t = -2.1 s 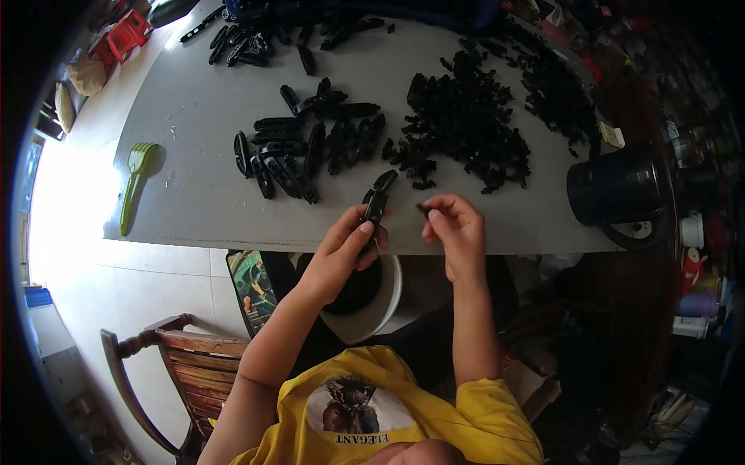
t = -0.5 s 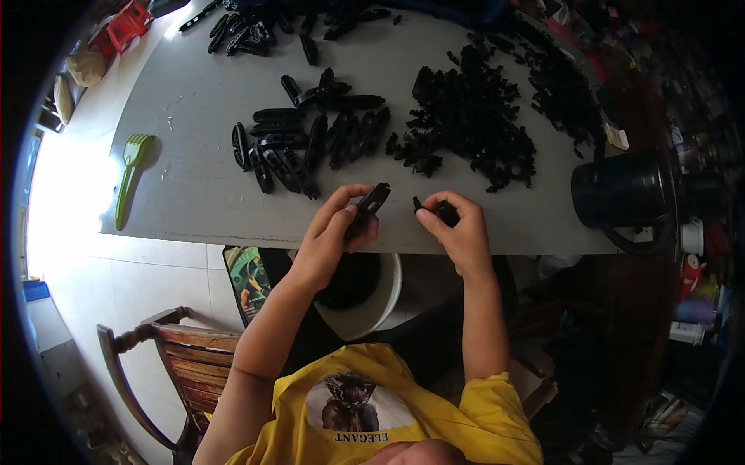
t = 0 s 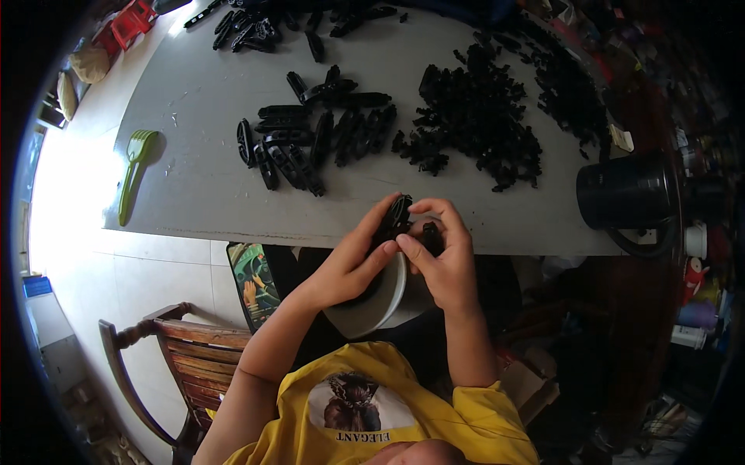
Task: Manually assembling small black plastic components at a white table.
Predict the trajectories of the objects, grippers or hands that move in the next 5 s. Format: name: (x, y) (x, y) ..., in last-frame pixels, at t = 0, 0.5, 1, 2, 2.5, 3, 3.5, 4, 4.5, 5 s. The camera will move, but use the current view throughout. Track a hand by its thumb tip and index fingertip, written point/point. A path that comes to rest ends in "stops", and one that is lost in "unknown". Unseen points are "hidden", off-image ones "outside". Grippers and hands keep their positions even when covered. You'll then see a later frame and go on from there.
long black plastic shell: (393, 220) (402, 241) (405, 249) (415, 264) hidden hidden hidden hidden hidden hidden
long black plastic shell: (307, 172) (307, 172) (307, 172) (307, 172) (321, 175) (364, 211) (370, 206) (379, 210) (380, 229) (363, 279)
small black plastic clip: hidden hidden hidden hidden (499, 188) (461, 214) (385, 228) hidden hidden hidden
left hand: (394, 246)/(392, 198) (397, 268)/(403, 214) (396, 277)/(409, 222) (393, 287)/(415, 234) (313, 193)/(333, 168) (370, 218)/(371, 183) (363, 209)/(376, 179) (377, 237)/(373, 175) (378, 255)/(380, 198) (317, 257)/(336, 211)
right hand: (398, 234)/(408, 216) (403, 246)/(404, 242) (402, 252)/(405, 250) (421, 261)/(421, 252) (495, 190)/(503, 188) (465, 220)/(466, 216) (383, 240)/(384, 232) (393, 231)/(388, 225) (393, 241)/(395, 238) (365, 282)/(369, 261)

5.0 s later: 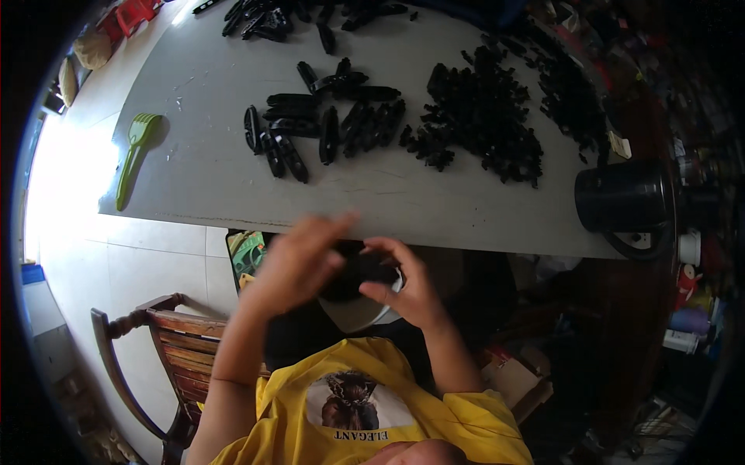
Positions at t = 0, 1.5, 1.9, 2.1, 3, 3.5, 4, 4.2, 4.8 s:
long black plastic shell: (253, 129) (373, 196) (375, 193) (382, 197) (462, 174) (469, 196) (457, 212) stops
long black plastic shell: (272, 155) (272, 155) (272, 155) (272, 155) (261, 155) (319, 211) (352, 189) (354, 188) (358, 192)
small black plastic clip: hidden (426, 205) (398, 219) hidden hidden hidden hidden hidden hidden
small black plastic clip: hidden hidden hidden hidden hidden (441, 175) (428, 193) stops
left hand: (319, 248)/(341, 202) (374, 201)/(381, 183) (374, 205)/(380, 175) (377, 217)/(382, 168) (252, 194)/(271, 151) (324, 222)/(323, 192) (361, 194)/(360, 174) (359, 193)/(361, 175) (363, 199)/(363, 177)
right hand: (367, 274)/(371, 253) (439, 205)/(436, 194) (402, 225)/(402, 216) (384, 219)/(387, 214) (451, 164)/(456, 153) (444, 181)/(446, 183) (430, 199)/(433, 201) stops

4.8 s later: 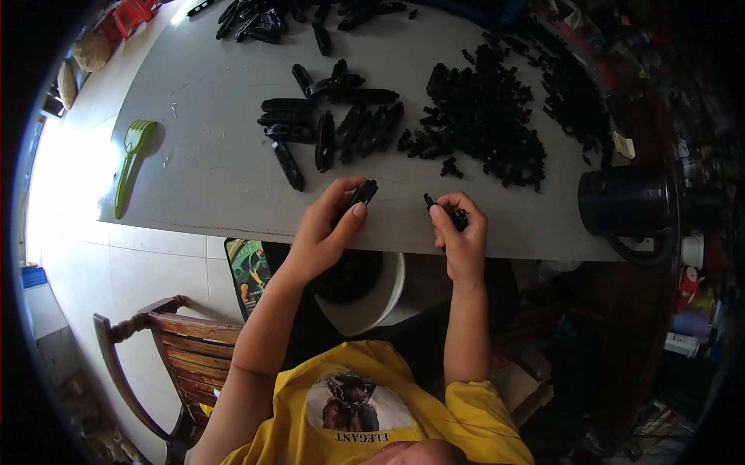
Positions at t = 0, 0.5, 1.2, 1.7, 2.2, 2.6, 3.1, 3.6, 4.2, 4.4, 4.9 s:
long black plastic shell: (459, 220) (459, 220) (459, 220) (436, 239) (418, 245) (426, 242) hidden hidden hidden hidden hidden
long black plastic shell: (359, 200) (360, 201) (359, 200) (359, 201) (377, 219) (395, 242) hidden hidden hidden hidden hidden
long black plastic shell: (289, 165) (289, 165) (289, 165) (289, 165) (289, 165) (289, 165) (297, 195) (362, 214) (389, 217) (388, 224) (377, 279)
small black plastic clip: (428, 200) (429, 200) (429, 200) (403, 219) hidden hidden hidden hidden hidden hidden hidden
small black plastic clip: (451, 169) (451, 169) (451, 169) (451, 169) (451, 169) (451, 169) (451, 174) (442, 199) hidden hidden hidden
left hand: (364, 207)/(364, 183) (364, 208)/(365, 183) (365, 210)/(365, 180) (360, 211)/(366, 184) (374, 246)/(378, 192) (355, 254)/(377, 201) (284, 208)/(293, 176) (357, 221)/(367, 195) (376, 247)/(381, 192) (377, 255)/(383, 198) (354, 288)/(377, 247)

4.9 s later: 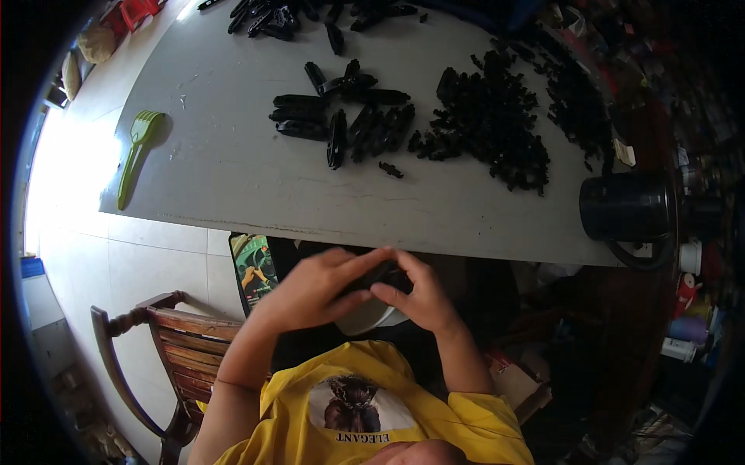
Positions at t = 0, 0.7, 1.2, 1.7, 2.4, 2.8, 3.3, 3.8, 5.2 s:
long black plastic shell: (336, 138) (318, 174) (377, 215) (377, 215) (416, 211) (424, 161) (450, 209) (426, 239) (456, 226)
long black plastic shell: (302, 129) (302, 129) (302, 129) (302, 129) (302, 129) (294, 137) (324, 189) (371, 201) (446, 226)
long black plastic shell: hidden (365, 134) (365, 134) (365, 134) (365, 134) (365, 134) (365, 134) (365, 134) (368, 193)
small black plastic clip: (391, 170) (375, 199) hidden hidden hidden hidden hidden hidden hidden
small black plastic clip: hidden hidden hidden hidden hidden hidden (425, 191) (385, 225) hidden
small black plastic clip: hidden hidden hidden hidden hidden hidden (451, 164) (451, 164) (425, 207)
left hand: (359, 286)/(382, 245) (306, 173)/(318, 155) (361, 239)/(374, 184) (374, 244)/(376, 186) (343, 215)/(356, 170) (281, 153)/(289, 118) (329, 202)/(326, 169) (367, 215)/(366, 177) (356, 187)/(374, 171)
right hand: (375, 281)/(379, 259) (379, 207)/(379, 203) (371, 223)/(392, 191) (381, 232)/(386, 235) (424, 205)/(425, 200) (418, 159)/(430, 153) (427, 199)/(428, 195) (390, 230)/(392, 227) (425, 211)/(427, 208)

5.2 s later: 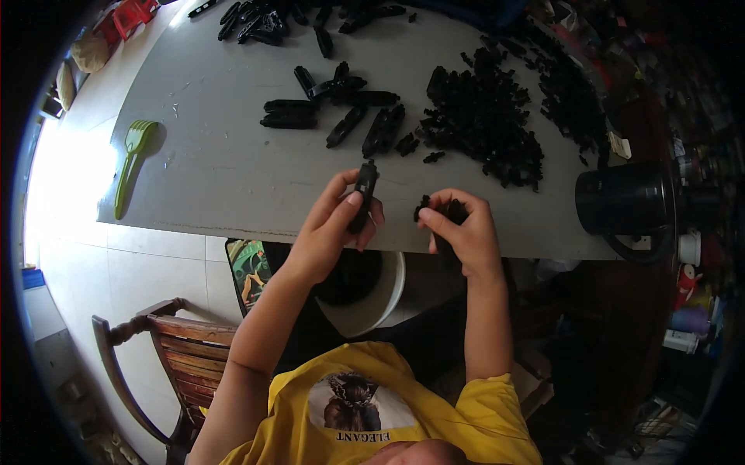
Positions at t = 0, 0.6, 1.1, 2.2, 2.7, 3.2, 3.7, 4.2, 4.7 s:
long black plastic shell: (452, 227) (425, 239) hidden hidden hidden hidden hidden hidden hidden
long black plastic shell: (442, 227) (417, 239) hidden hidden hidden hidden hidden hidden hidden
long black plastic shell: (363, 195) (397, 229) hidden hidden hidden hidden hidden hidden hidden
long black plastic shell: (375, 133) (375, 133) (381, 129) (403, 207) (446, 173) (443, 197) (438, 231) (437, 225) (437, 193)
long black plastic shell: (346, 127) (346, 127) (346, 127) (346, 127) (347, 114) (352, 160) (393, 194) (413, 219) (425, 206)
small black plastic clip: hidden hidden hidden hidden hidden (407, 190) (398, 218) hidden hidden
left hand: (352, 190)/(369, 173) (376, 262)/(391, 206) (381, 140)/(376, 125) (391, 235)/(401, 177) (349, 142)/(348, 116) (359, 171)/(355, 143) (381, 202)/(390, 179) (391, 239)/(407, 188) (296, 148)/(304, 116)
right hand: (422, 212)/(423, 209) (385, 239)/(392, 233) (423, 166)/(434, 158) (407, 214)/(411, 206) (425, 162)/(432, 154) (411, 195)/(413, 192) (402, 224)/(403, 219) (407, 216)/(415, 218) (429, 158)/(428, 158)

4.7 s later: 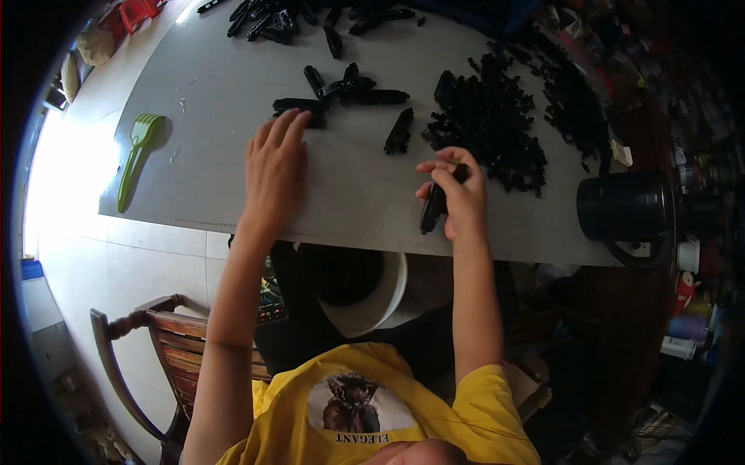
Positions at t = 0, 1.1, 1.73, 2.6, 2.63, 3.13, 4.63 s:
long black plastic shell: (442, 195) (434, 221) (415, 241) hidden hidden hidden hidden
long black plastic shell: (433, 207) (428, 229) (407, 254) hidden hidden hidden hidden
long black plastic shell: (299, 120) (353, 182) (386, 193) hidden hidden hidden hidden
long black plastic shell: (299, 105) (299, 105) (299, 105) (319, 121) (326, 129) (357, 183) (441, 208)
small black plastic clip: hidden hidden hidden (436, 141) (434, 143) (428, 168) hidden
small black plastic clip: hidden hidden hidden hidden hidden (418, 178) (431, 162)
left hand: (304, 147)/(313, 115) (347, 176)/(371, 169) (382, 216)/(383, 163) (310, 128)/(311, 109) (315, 137)/(314, 121) (355, 190)/(363, 170) (397, 167)/(406, 133)
right hand: (435, 161)/(434, 161) (407, 199)/(409, 195) (395, 214)/(394, 210) (440, 155)/(440, 144) (441, 153)/(440, 142) (434, 174)/(435, 168) (452, 201)/(451, 196)

